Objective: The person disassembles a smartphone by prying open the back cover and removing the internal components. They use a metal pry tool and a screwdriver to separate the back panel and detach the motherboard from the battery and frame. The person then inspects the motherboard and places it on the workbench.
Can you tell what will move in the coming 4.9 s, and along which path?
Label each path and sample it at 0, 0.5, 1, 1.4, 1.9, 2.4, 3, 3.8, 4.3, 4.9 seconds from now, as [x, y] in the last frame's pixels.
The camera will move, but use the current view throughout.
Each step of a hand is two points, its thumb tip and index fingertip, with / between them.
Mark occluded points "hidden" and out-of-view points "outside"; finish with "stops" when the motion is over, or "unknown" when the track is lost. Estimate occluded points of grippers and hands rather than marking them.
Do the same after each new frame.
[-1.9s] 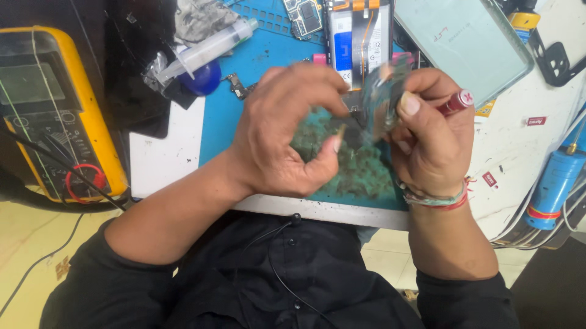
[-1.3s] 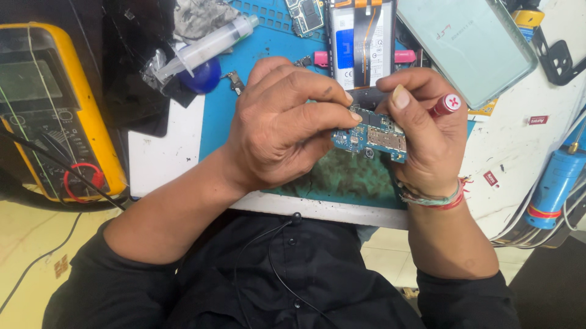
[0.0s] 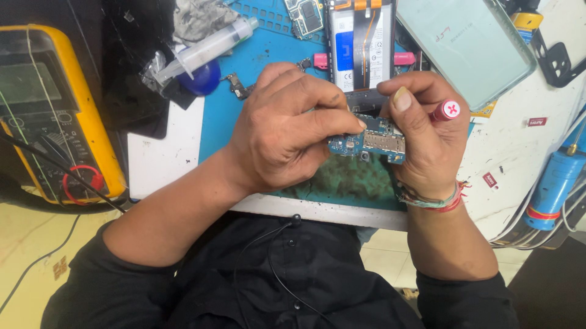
blue-green phone motherboard: [370, 138] [373, 136] [369, 136] [369, 139] [365, 135] [362, 133] [361, 132] [331, 123] [312, 148] [308, 135]
red screwdriver: [444, 111] [446, 111] [443, 113] [441, 116] [448, 115] [446, 122] [444, 125] [394, 138] [384, 136] [375, 113]
open phone frame with battery: [360, 43] [360, 43] [360, 43] [360, 43] [360, 43] [360, 43] [360, 43] [360, 43] [360, 43] [382, 62]
left hand: [328, 134]/[354, 127] [337, 134]/[361, 121] [350, 135]/[342, 121] [347, 138]/[345, 123] [346, 141]/[340, 125] [347, 136]/[336, 121] [346, 134]/[337, 121] [295, 121]/[310, 95] [314, 180]/[297, 120] [308, 162]/[295, 103]
right hand: [402, 94]/[389, 95] [398, 97]/[388, 94] [396, 98]/[386, 93] [393, 99]/[385, 90] [398, 98]/[396, 90] [399, 100]/[396, 94] [400, 99]/[397, 93] [358, 108]/[367, 95] [354, 104]/[367, 102] [349, 112]/[380, 90]

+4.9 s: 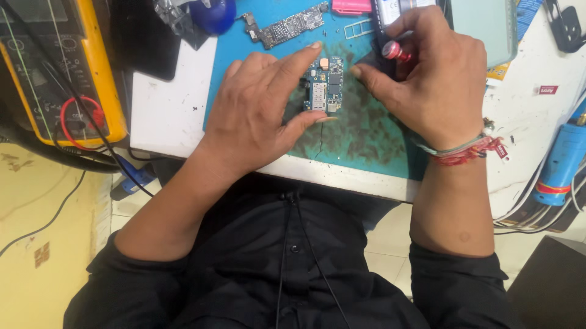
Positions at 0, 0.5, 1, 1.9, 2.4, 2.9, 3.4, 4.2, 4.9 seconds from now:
blue-green phone motherboard: [324, 85] [323, 91] [255, 50] [304, 127] [299, 129] [305, 131] [308, 130] stops
red screwdriver: [399, 53] [466, 14] [472, 21] [485, 37] stops
open phone frame with battery: [398, 18] [407, 11] [415, 9] [336, 140] [332, 141] [334, 142] [335, 143] [333, 138] [328, 140]
left hand: [321, 119]/[314, 47] [329, 125]/[312, 67] [214, 60]/[266, 67] [300, 139]/[303, 108] [282, 160]/[310, 87] [284, 160]/[319, 94] [287, 162]/[319, 87] [308, 164]/[302, 121] [308, 165]/[305, 121]
right hand: [366, 65]/[401, 37] [457, 30]/[468, 12] [385, 30]/outside [355, 180]/[379, 144] [353, 177]/[377, 142] [352, 177]/[378, 142] [353, 177]/[380, 143] [321, 133]/[351, 97] [323, 134]/[334, 100]

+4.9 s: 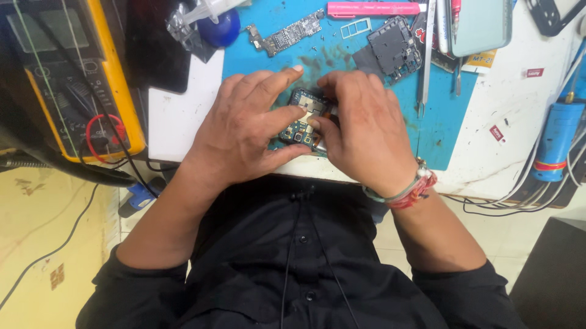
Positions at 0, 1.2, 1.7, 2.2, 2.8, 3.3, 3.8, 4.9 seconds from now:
open phone frame with battery: [322, 126] [335, 132] [334, 132] [338, 127] [333, 129] stops
white charging cable: hidden hidden hidden hidden [471, 197] [485, 195] [489, 202] [412, 232]
left hand: [306, 153]/[299, 110] [309, 152]/[301, 110] [308, 151]/[302, 107] [310, 146]/[291, 110] [316, 148]/[298, 110] [315, 144]/[299, 109] [424, 234]/[441, 191] outside/[407, 320]
right hand: [318, 121]/[325, 87] [320, 110]/[331, 85] [324, 110]/[334, 85] [369, 176]/[381, 170] [467, 204]/[475, 199] [489, 196]/[493, 200] [514, 224]/[522, 208] [433, 240]/[402, 241]

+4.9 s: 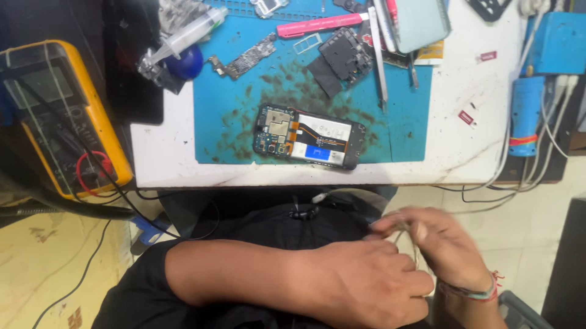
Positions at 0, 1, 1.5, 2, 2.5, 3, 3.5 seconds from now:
white charging cable: [394, 218] [398, 169] [396, 172] [397, 173] stops
left hand: [402, 314]/[394, 304] [291, 153]/[290, 87] [293, 151]/[281, 80] [295, 151]/[284, 80] [297, 151]/[284, 82] [296, 150]/[285, 83] [296, 150]/[285, 95]
right hand: [415, 223]/[389, 229] [387, 139]/[389, 124] [383, 142]/[386, 136] stops

